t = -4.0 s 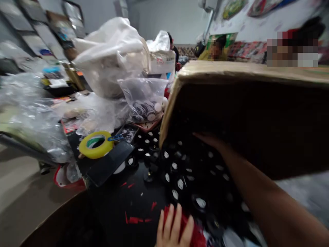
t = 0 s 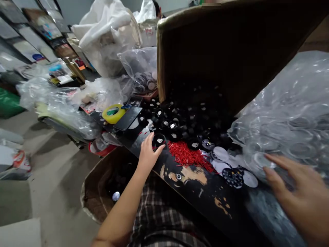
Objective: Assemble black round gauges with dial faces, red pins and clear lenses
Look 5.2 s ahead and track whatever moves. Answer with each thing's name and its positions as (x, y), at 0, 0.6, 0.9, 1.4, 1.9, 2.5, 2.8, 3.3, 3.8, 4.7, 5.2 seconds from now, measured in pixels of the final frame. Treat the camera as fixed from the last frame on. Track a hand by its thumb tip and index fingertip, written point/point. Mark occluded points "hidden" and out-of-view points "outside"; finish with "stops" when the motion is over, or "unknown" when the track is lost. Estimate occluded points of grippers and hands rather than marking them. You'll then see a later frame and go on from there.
black round gauge casing: (159, 141) (167, 159) (174, 149) (203, 180) (200, 171) (204, 172) (203, 172) (203, 176) (204, 173) (209, 179) (197, 188)
black printed dial face: (233, 178) (235, 173) (235, 172) (216, 176) (226, 173) (220, 180) (237, 173) (224, 181) (227, 180) (214, 183) (199, 188)
left hand: (162, 144)/(155, 133) (174, 164)/(169, 152) (179, 151)/(174, 142) (200, 171)/(199, 167) (192, 162)/(202, 160) (201, 170)/(204, 163) (198, 169)/(205, 168) (201, 172)/(206, 171) (202, 172)/(207, 169) (211, 183)/(212, 173) (199, 191)/(203, 182)
right hand: (261, 169)/(258, 152) (227, 178)/(225, 168) (231, 174)/(233, 162) (219, 175)/(217, 175) (234, 176)/(232, 174) (223, 172)/(224, 181) (247, 176)/(243, 173) (227, 176)/(226, 172) (231, 177)/(227, 172) (215, 176)/(220, 179) (207, 190)/(207, 185)

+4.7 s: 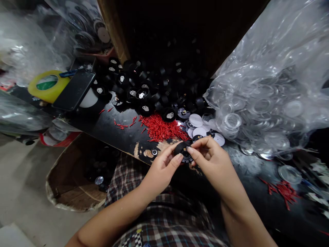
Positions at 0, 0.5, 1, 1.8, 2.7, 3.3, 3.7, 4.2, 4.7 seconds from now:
black round gauge casing: (182, 151) (171, 162) (159, 145) (158, 141) (170, 147) (174, 144) (179, 146) (180, 149) (178, 148)
black printed dial face: (187, 155) (172, 164) (160, 145) (159, 141) (170, 147) (174, 144) (181, 147) (183, 151) (179, 148)
red pointer pin: hidden hidden hidden (195, 144) (181, 150) (182, 151) (182, 151) (183, 154) (179, 148)
left hand: (183, 156)/(185, 145) (172, 166)/(176, 156) (161, 144)/(161, 141) (160, 143)/(160, 136) (168, 147)/(173, 144) (172, 144)/(171, 133) (181, 151)/(181, 138) (182, 155)/(182, 144) (182, 154)/(182, 140)
right hand: (188, 148)/(193, 149) (180, 162)/(180, 158) (186, 145)/(184, 142) (197, 147)/(194, 146) (183, 150)/(183, 152) (188, 152)/(188, 158) (186, 153)/(185, 159) (188, 155)/(188, 162) (186, 154)/(185, 156)

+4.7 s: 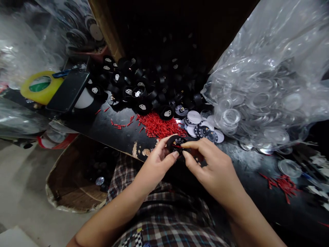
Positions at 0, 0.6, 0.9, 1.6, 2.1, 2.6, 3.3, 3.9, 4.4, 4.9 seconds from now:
black round gauge casing: (177, 146) (184, 145) (184, 145) (179, 143) (178, 143) (187, 140) (183, 141) (186, 143) (196, 158) (127, 169)
black printed dial face: (178, 146) (185, 145) (185, 145) (179, 143) (178, 143) (188, 140) (184, 141) (186, 143) hidden hidden
red pointer pin: (178, 145) (185, 146) (185, 145) (179, 143) (178, 143) (187, 139) (183, 141) hidden hidden hidden
clear round lens: hidden hidden hidden (191, 141) (195, 151) (247, 222) hidden hidden hidden hidden
clear round lens: hidden hidden hidden hidden hidden hidden (235, 120) (187, 141) (196, 156) (127, 168)
left hand: (181, 152)/(181, 138) (180, 146)/(180, 134) (181, 145)/(182, 135) (173, 142)/(180, 138) (172, 141)/(179, 138) (181, 139)/(188, 138) (178, 140)/(179, 133) (184, 141)/(190, 138) (202, 166)/(201, 144) (130, 166)/(130, 156)
right hand: (185, 152)/(184, 154) (213, 130)/(209, 130) (235, 116)/(233, 109) (201, 139)/(193, 129) (203, 152)/(195, 142) (251, 229)/(245, 229) (235, 120)/(229, 114) (194, 154)/(188, 137) (206, 139)/(198, 152) (174, 129)/(171, 126)

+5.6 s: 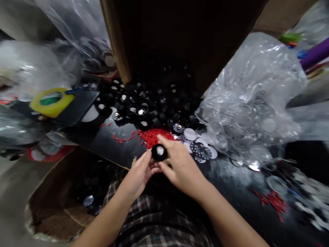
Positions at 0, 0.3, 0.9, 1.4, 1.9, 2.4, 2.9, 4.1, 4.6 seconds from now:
black round gauge casing: (159, 152) (166, 165) (171, 157) (181, 166) (181, 175) (165, 166) (163, 159) (175, 164) (175, 161)
black printed dial face: (199, 150) (204, 150) (192, 162) (187, 171) (182, 177) (165, 167) (163, 160) (175, 168) (178, 161)
red pointer pin: hidden hidden hidden hidden hidden (180, 157) (177, 163) (176, 170) hidden
left hand: (152, 152)/(158, 149) (162, 160)/(169, 154) (167, 153)/(173, 148) (182, 167)/(184, 156) (184, 179)/(186, 167) (166, 167)/(167, 159) (164, 161)/(168, 157) (174, 172)/(176, 158) (175, 165)/(175, 151)
right hand: (163, 158)/(159, 134) (199, 154)/(202, 144) (195, 158)/(191, 156) (187, 162)/(190, 166) (186, 173)/(186, 169) (183, 157)/(183, 158) (177, 165)/(179, 166) (179, 170)/(183, 180) (180, 165)/(177, 166)

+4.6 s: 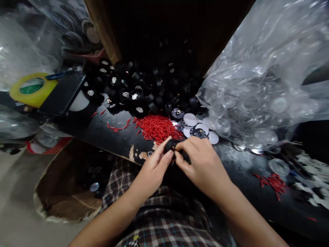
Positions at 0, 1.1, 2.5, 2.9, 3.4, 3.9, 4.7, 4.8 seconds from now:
black round gauge casing: (172, 148) (181, 149) hidden hidden hidden hidden hidden hidden
black printed dial face: (174, 148) (182, 149) hidden hidden hidden hidden hidden hidden
black round gauge casing: (136, 94) (136, 94) (130, 99) (146, 112) (171, 150) (167, 144) (176, 153) (176, 157)
black printed dial face: (199, 133) (199, 133) (199, 133) (199, 133) (201, 135) (188, 149) (181, 157) (177, 159)
left hand: (171, 152)/(172, 138) (175, 145)/(181, 142) (138, 105)/(127, 91) (151, 124)/(145, 103) (168, 149)/(171, 143) (163, 140)/(169, 133) (180, 158)/(181, 145) (180, 162)/(182, 149)
right hand: (176, 151)/(174, 153) (191, 148)/(183, 136) (163, 160)/(162, 167) (170, 149)/(166, 148) (195, 137)/(198, 131) (191, 144)/(185, 141) (182, 150)/(184, 149) (181, 154)/(183, 151)

